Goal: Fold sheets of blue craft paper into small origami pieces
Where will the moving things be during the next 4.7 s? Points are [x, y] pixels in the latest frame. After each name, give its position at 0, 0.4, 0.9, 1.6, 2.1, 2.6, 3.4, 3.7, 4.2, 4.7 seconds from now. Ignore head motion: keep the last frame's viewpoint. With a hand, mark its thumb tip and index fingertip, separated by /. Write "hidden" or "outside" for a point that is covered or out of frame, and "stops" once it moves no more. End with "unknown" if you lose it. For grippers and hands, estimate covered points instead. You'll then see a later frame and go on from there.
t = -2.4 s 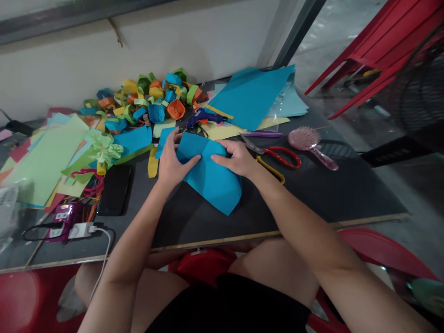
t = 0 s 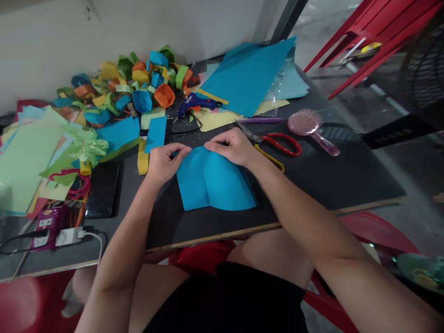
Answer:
blue paper sheet: [215, 181] [215, 180] [212, 164] [199, 154] [200, 150] [194, 137] [210, 122] [205, 121] [200, 126] [199, 128]
narrow blue paper strip: hidden hidden hidden hidden hidden hidden [158, 146] [139, 141] [145, 146] [152, 148]
left hand: [191, 149]/[189, 152] [189, 149]/[190, 151] [177, 147]/[173, 143] [158, 135]/[152, 153] [156, 134]/[152, 152] [148, 133]/[150, 145] [144, 139]/[147, 148] [132, 133]/[133, 139] [137, 135]/[138, 140] [144, 135]/[140, 131]
right hand: [204, 147]/[212, 157] [205, 144]/[215, 156] [219, 141]/[224, 139] [213, 127]/[231, 140] [218, 123]/[234, 138] unknown

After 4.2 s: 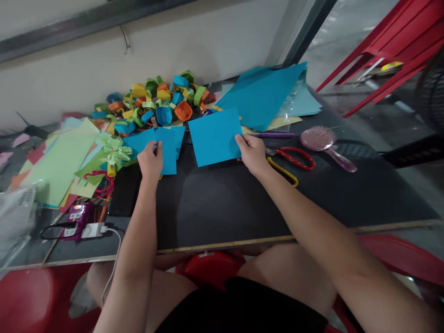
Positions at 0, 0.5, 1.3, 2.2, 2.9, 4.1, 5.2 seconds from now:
blue paper sheet: [216, 137] [215, 139] [216, 139] [214, 151] [201, 151] [215, 153] [214, 148]
narrow blue paper strip: [166, 153] [173, 154] [173, 138] stops
left hand: [159, 143]/[158, 147] [165, 143]/[161, 140] [184, 155]/[181, 141] [172, 142]/[175, 135] [178, 145]/[176, 147] [206, 168]/[215, 163] [202, 159]/[205, 157]
right hand: [235, 135]/[241, 149] [234, 136]/[240, 149] [234, 135]/[230, 142] [232, 146]/[227, 145] [220, 160]/[219, 162] [221, 162]/[222, 161] [245, 142]/[246, 144]

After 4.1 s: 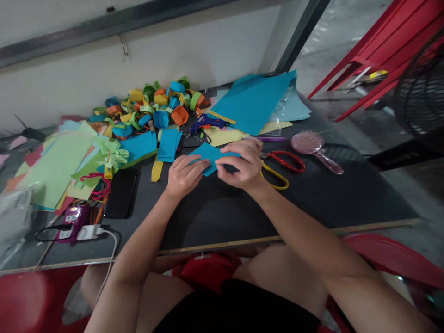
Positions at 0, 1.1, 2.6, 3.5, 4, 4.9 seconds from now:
blue paper sheet: [210, 156] [209, 151] [206, 155] [205, 155] [205, 155] [192, 162]
left hand: [201, 171]/[210, 166] [197, 162]/[199, 160] [207, 173]/[208, 172] [199, 167]/[205, 162] [193, 162]/[198, 158] [170, 145]/[173, 143]
right hand: [216, 164]/[216, 164] [239, 146]/[240, 147] [216, 167]/[223, 170] [222, 162]/[230, 160] [229, 155]/[240, 151] [211, 162]/[210, 137]

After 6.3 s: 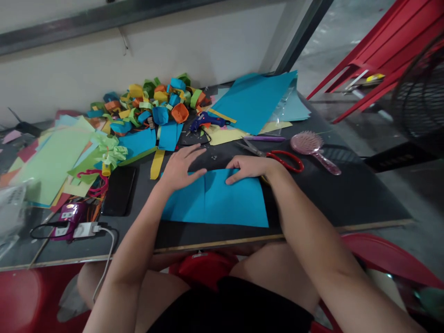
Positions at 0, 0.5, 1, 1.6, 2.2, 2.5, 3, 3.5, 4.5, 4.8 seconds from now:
blue paper sheet: [215, 199] [209, 190] [208, 191] [209, 188] [210, 188] [213, 186] [213, 184] [214, 183] [200, 170] [202, 158]
left hand: [206, 169]/[206, 150] [203, 170]/[198, 168] [202, 163]/[202, 166] [204, 162]/[203, 160] [204, 163]/[204, 162] [194, 159]/[188, 167] [190, 158]/[184, 167] [190, 158]/[184, 167] [166, 148]/[163, 153] [165, 147]/[161, 149]
right hand: [227, 185]/[223, 185] [213, 156]/[212, 145] [208, 159]/[208, 165] [208, 160]/[206, 164] [207, 160]/[205, 163] [215, 160]/[217, 163] [215, 159]/[221, 164] [216, 158]/[221, 164] [226, 148]/[226, 146] [240, 131]/[244, 144]

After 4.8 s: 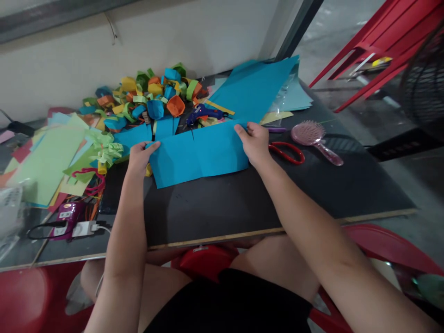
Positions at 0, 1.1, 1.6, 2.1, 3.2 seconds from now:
blue paper sheet: [199, 153] [193, 135] [200, 139] [235, 108] [199, 140]
blue paper half sheet: hidden hidden hidden [157, 135] [196, 143]
left hand: [160, 143]/[156, 145] [157, 139]/[148, 151] [158, 142]/[143, 154] [145, 132]/[139, 148] unknown
right hand: [237, 123]/[242, 136] [230, 128]/[231, 137] [234, 126]/[240, 141] [257, 112]/[250, 126] [218, 138]/[217, 130]

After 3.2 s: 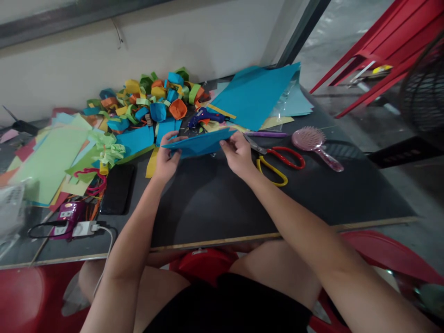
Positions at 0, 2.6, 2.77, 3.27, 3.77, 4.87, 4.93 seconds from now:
blue paper sheet: [201, 143] [129, 142] [129, 142] hidden hidden hidden hidden
stack of blue paper pieces: [135, 140] [135, 140] [135, 140] [125, 137] [152, 126] [195, 142] [193, 144]
right hand: [220, 141]/[219, 134] [212, 149]/[213, 143] [213, 150]/[212, 145] [212, 152]/[210, 148] [211, 153]/[211, 137] [208, 153]/[209, 129] [208, 155]/[209, 129]

